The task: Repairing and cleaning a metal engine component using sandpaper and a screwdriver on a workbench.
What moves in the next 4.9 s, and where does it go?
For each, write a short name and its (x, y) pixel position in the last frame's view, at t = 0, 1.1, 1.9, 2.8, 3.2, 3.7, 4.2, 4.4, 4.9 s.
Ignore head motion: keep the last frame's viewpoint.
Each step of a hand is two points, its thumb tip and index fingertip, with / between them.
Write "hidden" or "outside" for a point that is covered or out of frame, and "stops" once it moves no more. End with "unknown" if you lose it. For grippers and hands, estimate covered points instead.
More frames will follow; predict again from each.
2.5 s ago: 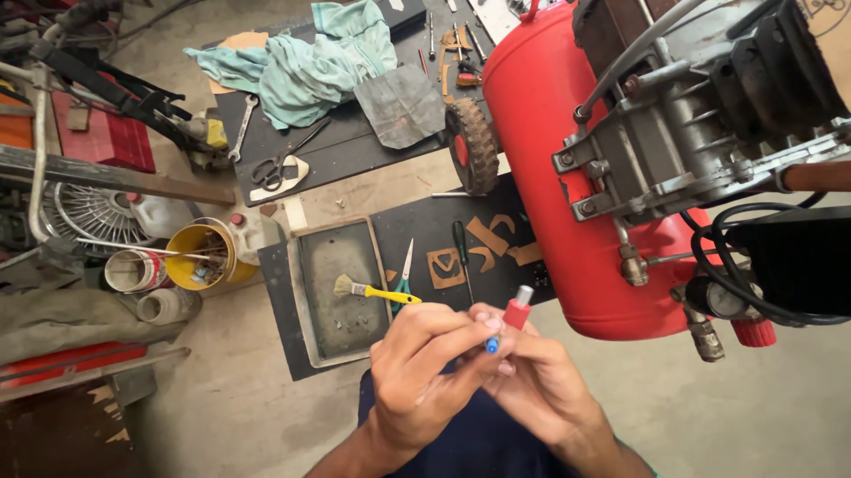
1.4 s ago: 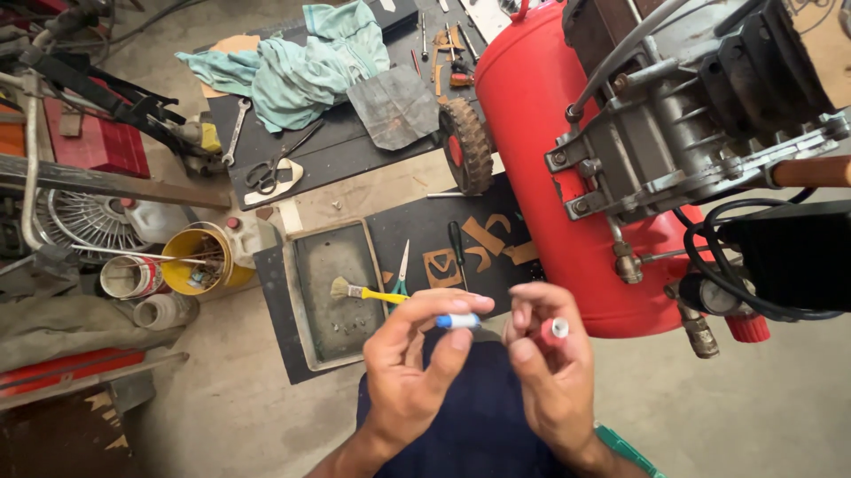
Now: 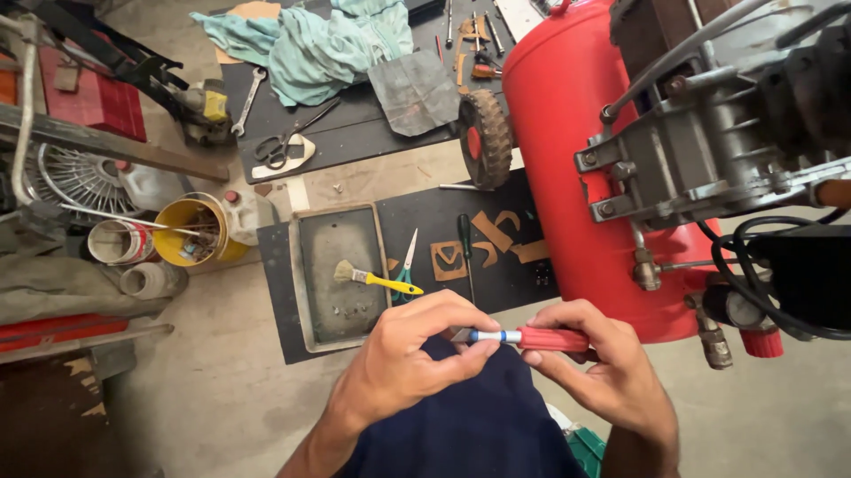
red craft knife handle: (552, 340) (552, 342) (540, 347) (520, 359) (533, 352) (516, 346) stops
blue and silver blade holder: (484, 336) (490, 345) (492, 349) (484, 326) (482, 326) (487, 327) (487, 324) (482, 319) (479, 315)
left hand: (494, 347)/(496, 330) (498, 358)/(498, 337) (502, 361)/(503, 341) (491, 340)/(492, 326) (488, 337)/(481, 327) (495, 338)/(491, 325) (493, 334)/(492, 325) (491, 332)/(490, 324) (486, 325)/(488, 314)
right hand: (527, 357)/(537, 326) (539, 351)/(528, 330) (532, 360)/(534, 353) (530, 330)/(496, 336) (499, 360)/(518, 335) (523, 335)/(502, 321) (522, 341)/(497, 337) (522, 340)/(504, 354) (521, 342)/(491, 331)

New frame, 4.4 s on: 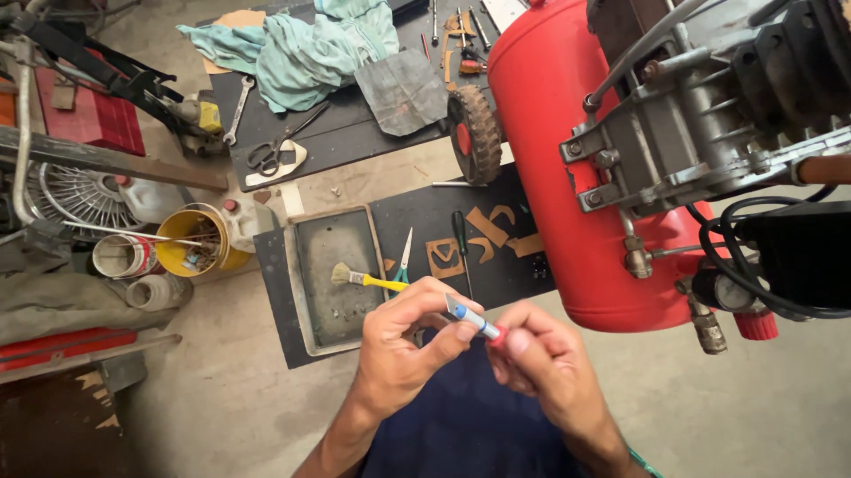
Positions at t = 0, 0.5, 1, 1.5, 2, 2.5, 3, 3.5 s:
red craft knife handle: (501, 340) (501, 339) (501, 330) (508, 327) (515, 316) (402, 389) outside outside
blue and silver blade holder: (467, 315) (463, 311) (454, 303) (463, 299) (492, 288) (365, 395) outside outside
left hand: (476, 327)/(475, 319) (471, 320)/(473, 309) (460, 311)/(461, 302) (469, 306)/(469, 302) (498, 302)/(497, 289) (374, 406)/(363, 391) outside outside/(251, 477)
right hand: (510, 334)/(494, 349) (508, 336)/(480, 326) (504, 347)/(505, 315) (518, 342)/(509, 304) (515, 337)/(513, 317) (399, 390)/(417, 383) outside outside

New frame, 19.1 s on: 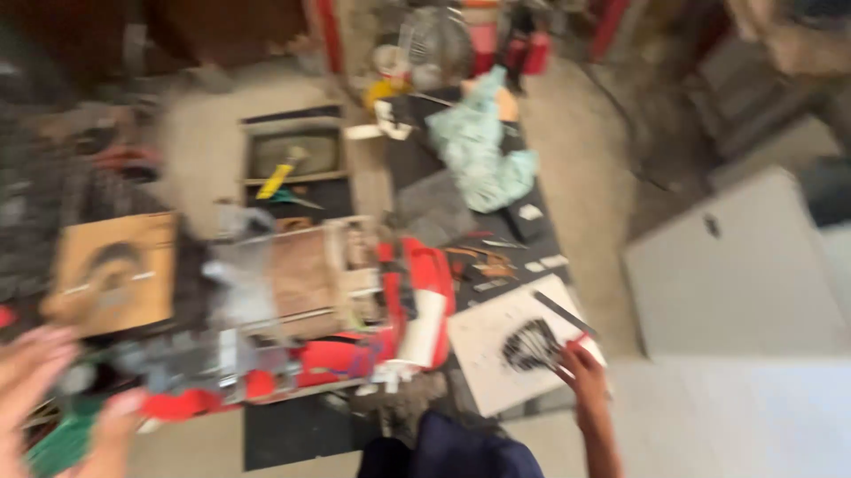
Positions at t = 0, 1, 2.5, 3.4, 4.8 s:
red craft knife handle: hidden (551, 249) (522, 235) (357, 256) outside
blue and silver blade holder: hidden (501, 277) (469, 255) (305, 279) outside
left hand: (99, 400)/(76, 347) (113, 257)/(114, 267) (99, 351)/(77, 312) (44, 364)/(45, 333) outside/(21, 308)
right hand: (564, 350)/(562, 347) (528, 269)/(536, 239) (494, 241)/(506, 223) (334, 282)/(348, 226) outside

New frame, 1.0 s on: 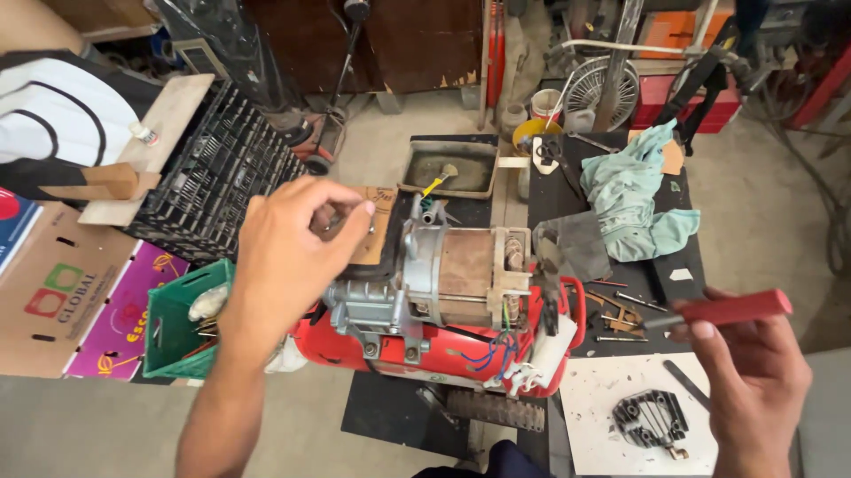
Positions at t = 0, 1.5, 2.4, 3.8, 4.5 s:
red craft knife handle: (731, 309) (698, 285) (546, 253) (449, 465) (373, 334)
blue and silver blade holder: (661, 323) (627, 292) (483, 265) outside (337, 329)
left hand: (368, 208)/(363, 217) (330, 274)/(328, 242) (300, 272)/(306, 251) (266, 215)/(299, 230) (290, 249)/(320, 245)
right hand: (697, 323)/(713, 295) (662, 284)/(680, 270) (516, 271)/(540, 228) (427, 476)/(437, 449) (335, 338)/(387, 307)

